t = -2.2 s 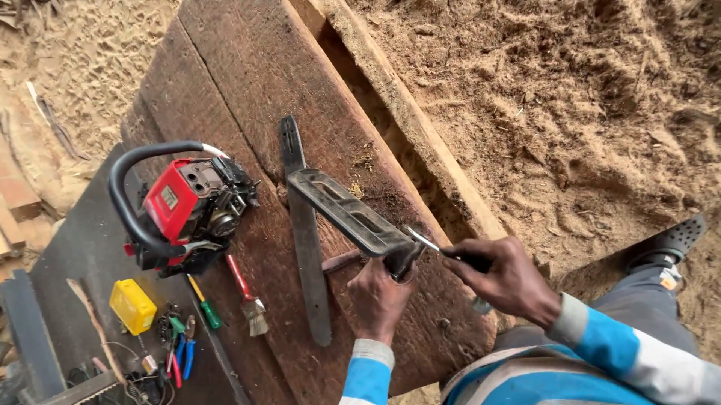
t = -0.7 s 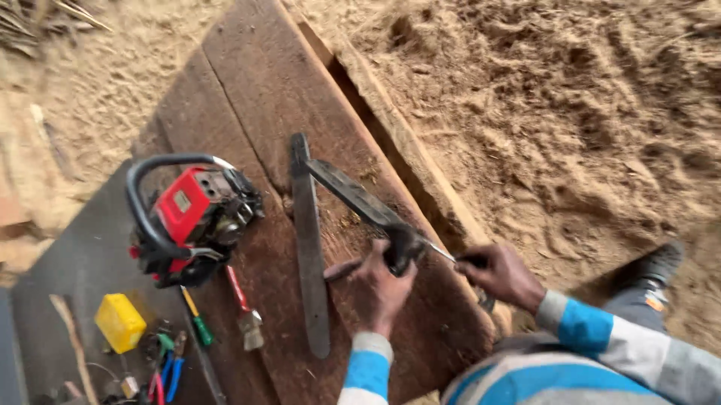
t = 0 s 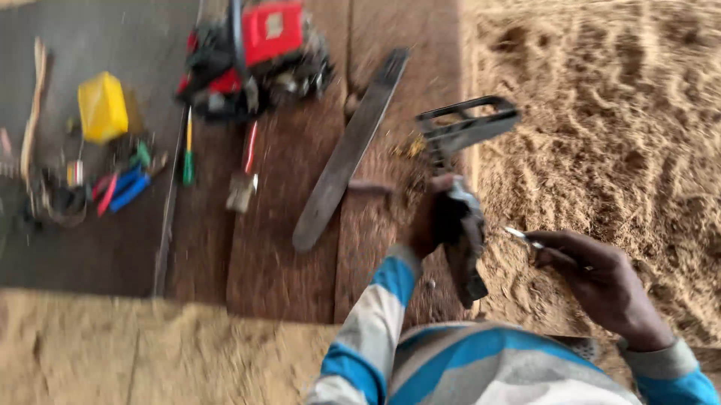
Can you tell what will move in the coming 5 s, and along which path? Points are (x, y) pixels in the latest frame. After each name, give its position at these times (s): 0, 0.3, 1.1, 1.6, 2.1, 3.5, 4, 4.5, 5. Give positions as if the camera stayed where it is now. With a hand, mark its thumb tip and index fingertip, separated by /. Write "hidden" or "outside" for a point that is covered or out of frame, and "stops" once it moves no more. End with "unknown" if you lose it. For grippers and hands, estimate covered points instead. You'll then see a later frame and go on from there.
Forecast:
dark grey chainsaw side cover with brake handle: (453, 189) (461, 216) (464, 223) (412, 185) (374, 173) (351, 172) (351, 172) (395, 161) (456, 149)
metal T-shaped socket wrench screwdriver: (543, 246) (569, 250) (539, 225) (567, 239) (508, 179) (476, 188) (559, 172) (548, 190) (495, 206)
left hand: (458, 180)/(467, 186) (464, 184)/(484, 186) (479, 180)/(503, 200) (439, 132)/(441, 161) (405, 137)/(365, 130) (436, 134)/(460, 143) (417, 107)/(365, 94) (421, 165)/(407, 171) (463, 150)/(442, 176)
right hand: (544, 262)/(530, 239) (576, 258)/(557, 241) (565, 230)/(539, 238) (565, 226)/(556, 210) (513, 173)/(500, 175) (482, 205)/(472, 180) (559, 178)/(556, 158) (555, 202)/(552, 180) (502, 222)/(501, 205)

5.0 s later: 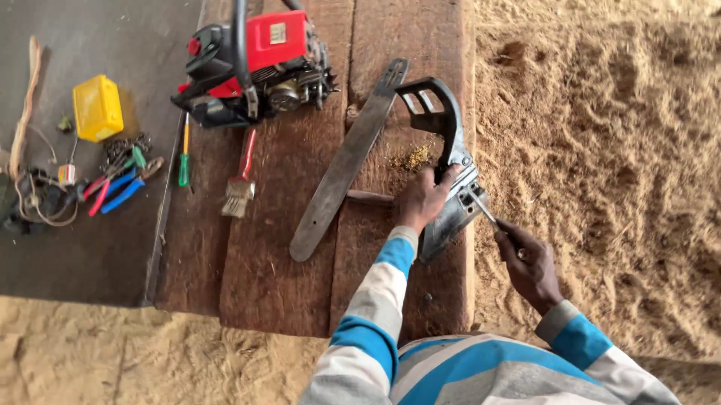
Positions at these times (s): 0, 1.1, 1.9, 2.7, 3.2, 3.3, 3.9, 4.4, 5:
metal T-shaped socket wrench screwdriver: (491, 218) (485, 227) (465, 230) (466, 226) (466, 228) (470, 223) (463, 231) stops
left hand: (460, 162)/(439, 186) (449, 180)/(428, 177) (446, 183)/(420, 179) (452, 183)/(427, 173) (453, 183)/(428, 178) (452, 186)/(429, 179) (450, 185)/(425, 175) (452, 182)/(426, 165) (454, 181)/(428, 181)
right hand: (497, 234)/(497, 218) (485, 239)/(484, 233) (472, 238)/(468, 231) (479, 243)/(475, 233) (479, 248)/(475, 240) (476, 240)/(476, 236) (476, 245)/(470, 236) (466, 235)/(469, 236) (468, 239)/(471, 238)

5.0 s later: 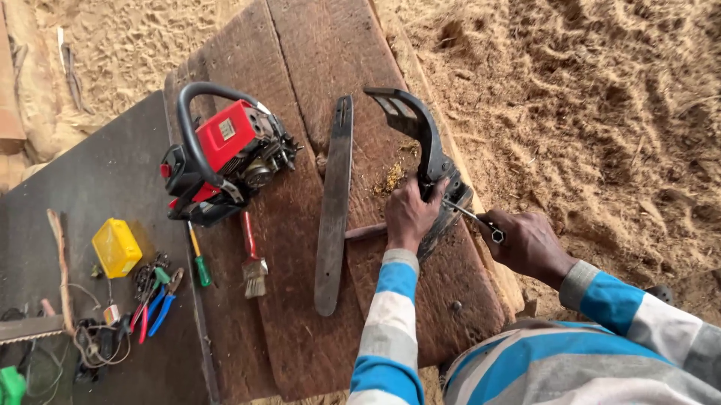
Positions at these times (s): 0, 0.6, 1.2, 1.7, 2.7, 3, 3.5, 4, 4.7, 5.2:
metal T-shaped socket wrench screwdriver: (471, 216) (479, 216) (492, 217) (486, 198) (491, 196) (489, 215) (485, 190) (493, 191) (466, 201) (478, 179)
left hand: (444, 177)/(423, 186) (444, 180)/(420, 181) (444, 181)/(414, 173) (441, 179)/(421, 179) (441, 175)/(421, 175) (445, 174)/(422, 175) (439, 176)/(417, 186) (435, 175)/(413, 174) (419, 179)/(419, 187) (414, 176)/(415, 181)
right hand: (481, 226)/(485, 224) (490, 220)/(486, 219) (499, 212)/(498, 210) (491, 207)/(491, 204) (497, 199)/(497, 201) (491, 211)/(484, 209) (496, 201)/(491, 193) (497, 191)/(495, 188) (473, 205)/(471, 198) (468, 178)/(475, 178)

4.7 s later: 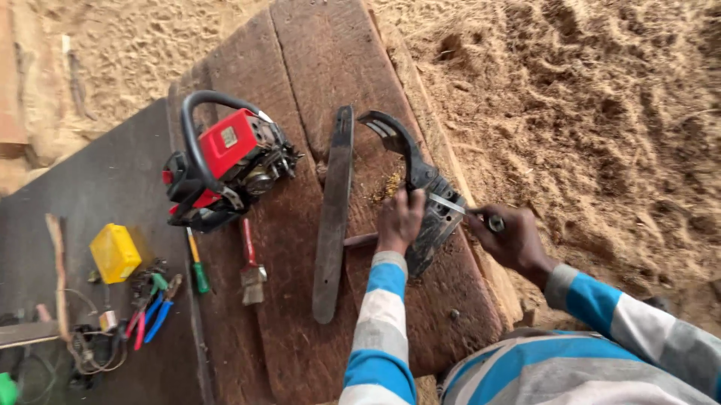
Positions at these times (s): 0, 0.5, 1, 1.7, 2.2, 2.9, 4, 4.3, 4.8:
metal T-shaped socket wrench screwdriver: (464, 210) (476, 189) (455, 177) (461, 166) (460, 166) (464, 180) (484, 160) (485, 180) (473, 182)
right hand: (470, 214)/(469, 207) (466, 188)/(472, 187) (450, 175)/(472, 177) (452, 168)/(478, 165) (445, 172)/(459, 168) (455, 165)/(469, 178) (476, 165)/(487, 167) (476, 186)/(494, 193) (477, 185)/(486, 190)

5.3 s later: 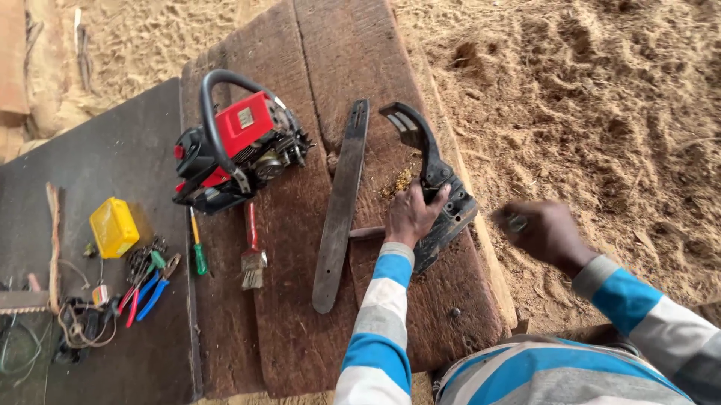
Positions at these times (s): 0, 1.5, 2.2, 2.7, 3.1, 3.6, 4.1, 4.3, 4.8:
dark grey chainsaw side cover with brake handle: (436, 175) (409, 187) (409, 188) (411, 187) stops
metal T-shaped socket wrench screwdriver: (498, 218) (475, 213) (460, 234) (458, 245) (458, 245) (459, 247) (463, 245) stops
left hand: (446, 183)/(435, 194) (413, 192)/(416, 207) (417, 191)/(418, 203) (416, 191)/(419, 208) (419, 190)/(421, 215) (416, 190)/(422, 207) (419, 189)/(421, 201) (419, 188)/(421, 201) (420, 189)/(423, 207)
right hand: (492, 212)/(490, 207) (488, 229)/(475, 218) (479, 240)/(470, 230) (476, 252)/(469, 249) (478, 250)/(465, 243) (477, 255)/(465, 252) (477, 252)/(468, 250) stops

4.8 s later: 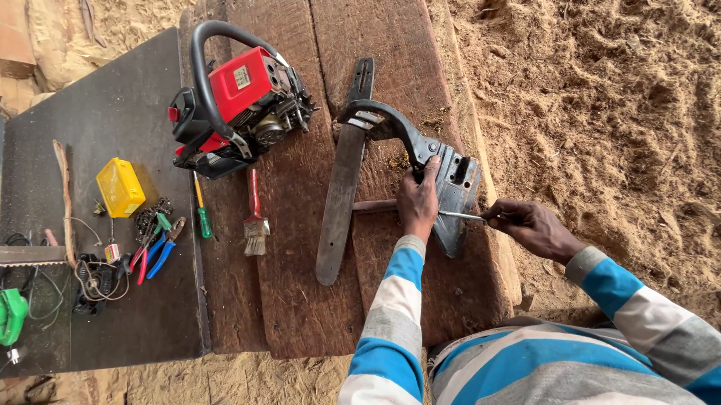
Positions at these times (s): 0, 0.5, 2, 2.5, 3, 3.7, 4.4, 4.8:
dark grey chainsaw side cover with brake handle: (426, 152) (425, 152) (423, 154) (420, 156) (420, 158) (401, 156) (413, 164) (416, 163)
metal T-shaped socket wrench screwdriver: (473, 217) (472, 214) (483, 211) (490, 188) (495, 178) (514, 198) (472, 205) (474, 204)
left hand: (432, 159)/(433, 177) (434, 158)/(433, 169) (427, 159)/(431, 181) (429, 164)/(432, 181) (428, 163)/(427, 169) (426, 178)/(400, 171) (427, 180)/(406, 175) (429, 183)/(409, 179)
right hand: (488, 225)/(480, 224) (486, 218)/(479, 212) (491, 215)/(483, 211) (502, 208)/(489, 191) (503, 191)/(501, 184) (523, 210)/(513, 196) (486, 218)/(472, 201) (486, 211)/(480, 211)

